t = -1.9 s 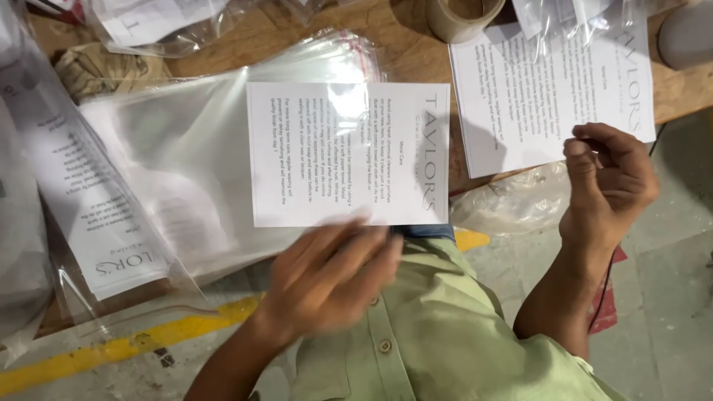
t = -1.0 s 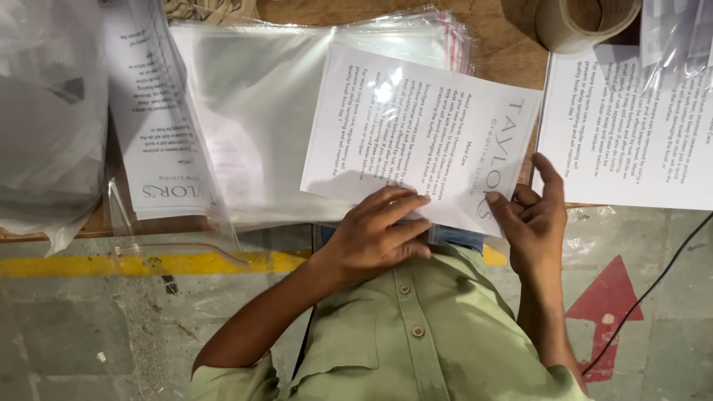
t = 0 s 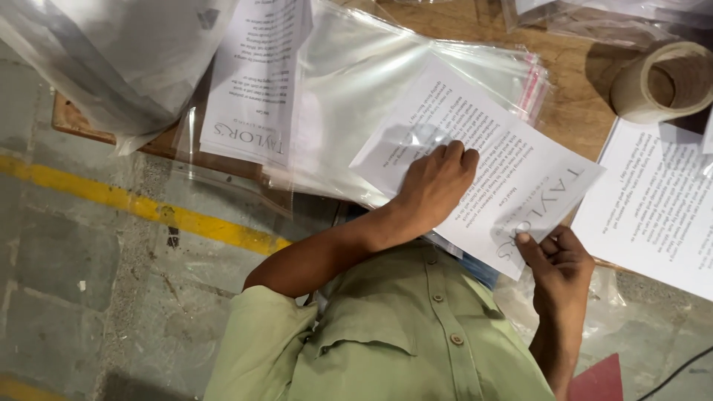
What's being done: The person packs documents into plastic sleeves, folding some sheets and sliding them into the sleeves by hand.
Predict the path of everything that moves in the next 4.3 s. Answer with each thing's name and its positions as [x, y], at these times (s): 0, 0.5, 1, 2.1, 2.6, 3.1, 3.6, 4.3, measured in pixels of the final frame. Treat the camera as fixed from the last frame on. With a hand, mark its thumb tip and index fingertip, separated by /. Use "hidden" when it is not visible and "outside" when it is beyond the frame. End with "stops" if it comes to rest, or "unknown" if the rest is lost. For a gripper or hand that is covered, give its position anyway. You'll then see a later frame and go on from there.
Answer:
printed Taylor's care sheet: [477, 165] [478, 165] [478, 169] [483, 181] [493, 194] [446, 161] [501, 132] [345, 14]
clear plastic sleeve: [435, 150] [435, 141] [436, 139] [448, 161] [452, 175] [445, 167] [508, 143] [357, 46]
left hand: [464, 183]/[460, 165] [481, 162]/[473, 159] [480, 165]/[475, 162] [506, 185]/[502, 179] [499, 193]/[504, 183] [543, 231]/[549, 219] [488, 263]/[500, 227] [299, 177]/[292, 137]
right hand: [522, 235]/[528, 223] [533, 223]/[530, 223] [536, 219]/[534, 219] [536, 229]/[537, 217] [563, 235]/[563, 220] [521, 227]/[521, 211] [554, 211]/[562, 190] [383, 139]/[381, 117]

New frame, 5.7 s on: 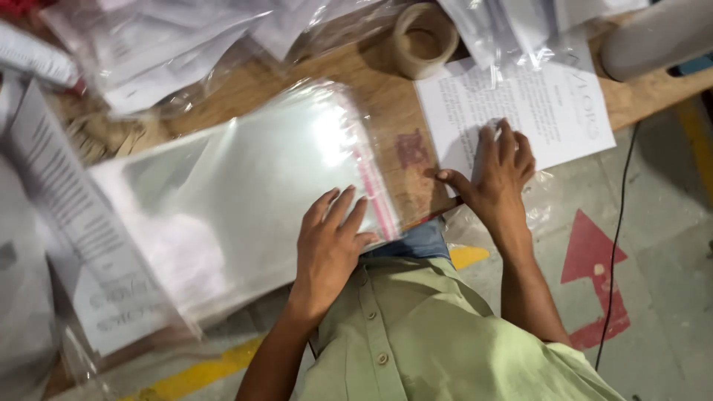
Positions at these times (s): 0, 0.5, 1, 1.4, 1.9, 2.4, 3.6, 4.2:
printed Taylor's care sheet: [515, 106] [515, 106] [515, 106] [515, 106] [513, 131] [528, 126] [538, 124] [429, 165]
left hand: [378, 241]/[369, 202] [367, 230]/[366, 205] [366, 230]/[366, 205] [371, 234]/[368, 211] [371, 238]/[364, 213] [372, 239]/[363, 215] [363, 232]/[362, 218] [436, 206]/[423, 169]
right hand: [445, 171]/[481, 133] [461, 174]/[485, 137] [457, 207]/[449, 178] [575, 158]/[633, 143] [582, 154]/[620, 149] [567, 157]/[629, 126] [587, 183]/[573, 188] [455, 246]/[446, 215]

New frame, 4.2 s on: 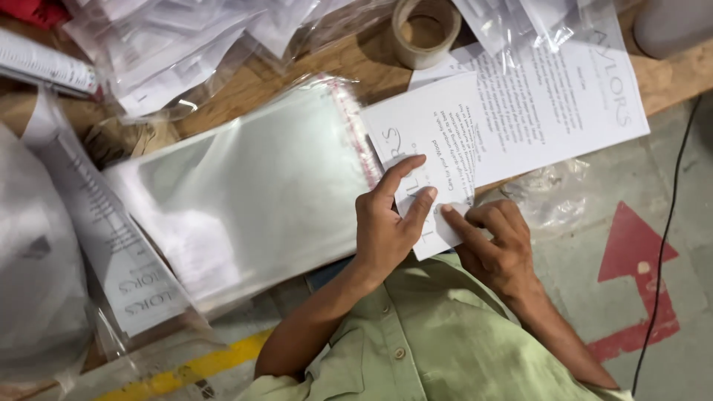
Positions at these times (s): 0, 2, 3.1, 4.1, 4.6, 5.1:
printed Taylor's care sheet: [429, 156] hidden [398, 180] [294, 175] [303, 174] [74, 197]
clear plastic sleeve: [245, 195] [233, 204] [233, 211] [320, 172] [331, 168] [125, 183]
left hand: [435, 198]/[421, 161] [315, 185]/[311, 178] [322, 195]/[317, 198] [395, 213]/[390, 203] [443, 267]/[441, 250] [138, 318]/[130, 313]

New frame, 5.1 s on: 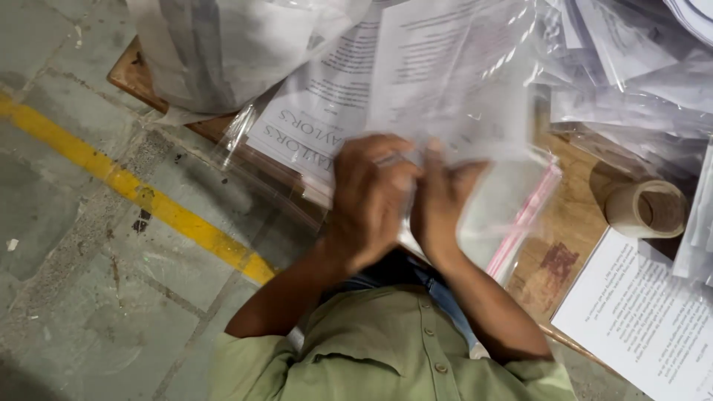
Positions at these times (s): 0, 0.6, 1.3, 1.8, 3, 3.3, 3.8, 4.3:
printed Taylor's care sheet: [451, 72] [371, 95] [363, 76] stops
clear plastic sleeve: [457, 95] [364, 111] [356, 99] stops
printed Taylor's care sheet: [641, 317] [641, 317] [641, 317] [638, 329] [645, 296] [645, 284] [646, 283] [662, 316]
left hand: [409, 178]/[415, 171] [352, 181]/[370, 169] [535, 310]/[546, 274] [538, 313]/[557, 285] [613, 330]/[609, 317] [635, 345]/[638, 317] [624, 325]/[619, 317] [619, 366]/[625, 359]
right hand: [435, 159]/[450, 141] [452, 290]/[442, 264] [559, 349]/[641, 326] [690, 400]/outside [596, 340]/[646, 325] [585, 332]/[622, 317] [584, 330]/[636, 318] outside

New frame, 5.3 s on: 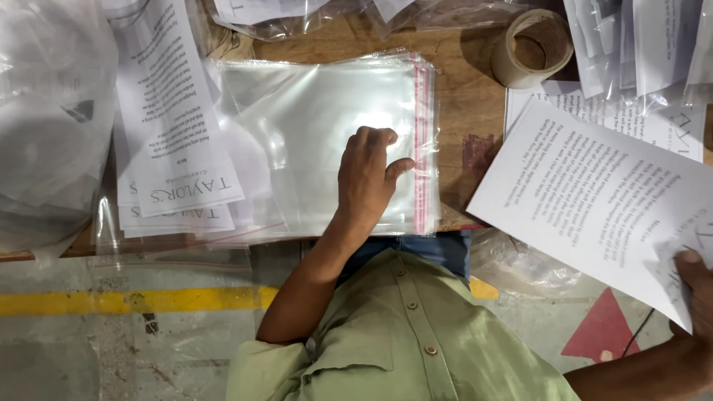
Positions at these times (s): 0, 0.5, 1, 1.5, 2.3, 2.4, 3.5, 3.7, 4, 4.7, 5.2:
printed Taylor's care sheet: [574, 162] [575, 162] [522, 189] [418, 165] [358, 158] [359, 158] [425, 56] [441, 31] [265, 44] [194, 102] [194, 102]
clear plastic sleeve: [317, 147] [317, 147] [312, 148] [359, 165] [372, 166] [372, 166] [432, 78] [445, 58] [283, 66] [205, 120] [205, 120]
left hand: [413, 163]/[392, 137] [384, 139]/[380, 142] [390, 144]/[385, 147] [425, 170]/[421, 164] [451, 179]/[449, 171] [450, 178]/[447, 170] [463, 278]/[467, 264] [449, 294]/[453, 283] [376, 319]/[379, 322] [426, 222]/[428, 210] [477, 222]/[483, 208]

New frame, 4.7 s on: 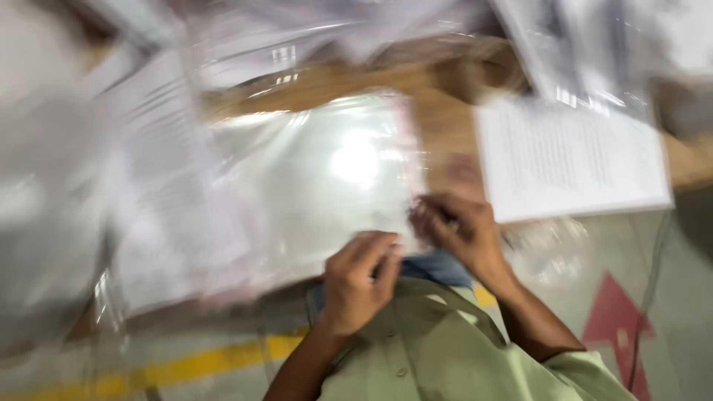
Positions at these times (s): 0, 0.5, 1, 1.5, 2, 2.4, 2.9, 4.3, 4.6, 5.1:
printed Taylor's care sheet: [570, 156] [570, 156] [553, 164] [556, 163] [569, 152] [550, 143] [576, 159] [595, 229] [602, 241] [584, 166]
left hand: [408, 256]/[407, 245] [458, 243]/[462, 230] [445, 239]/[444, 225] [444, 235]/[443, 224] [502, 214]/[506, 196] [603, 195]/[607, 168] [583, 180]/[587, 165] [411, 189]/[380, 162] [402, 176]/[380, 164] [364, 168]/[359, 168]
right hand: [423, 215]/[420, 197] [555, 227]/[597, 181] [626, 191]/[686, 189] [639, 196]/[689, 192] [601, 193]/[641, 160] [563, 197]/[610, 161] [569, 198]/[613, 171] [683, 250]/[672, 241] [690, 254]/[675, 250] [676, 210]/[673, 205]

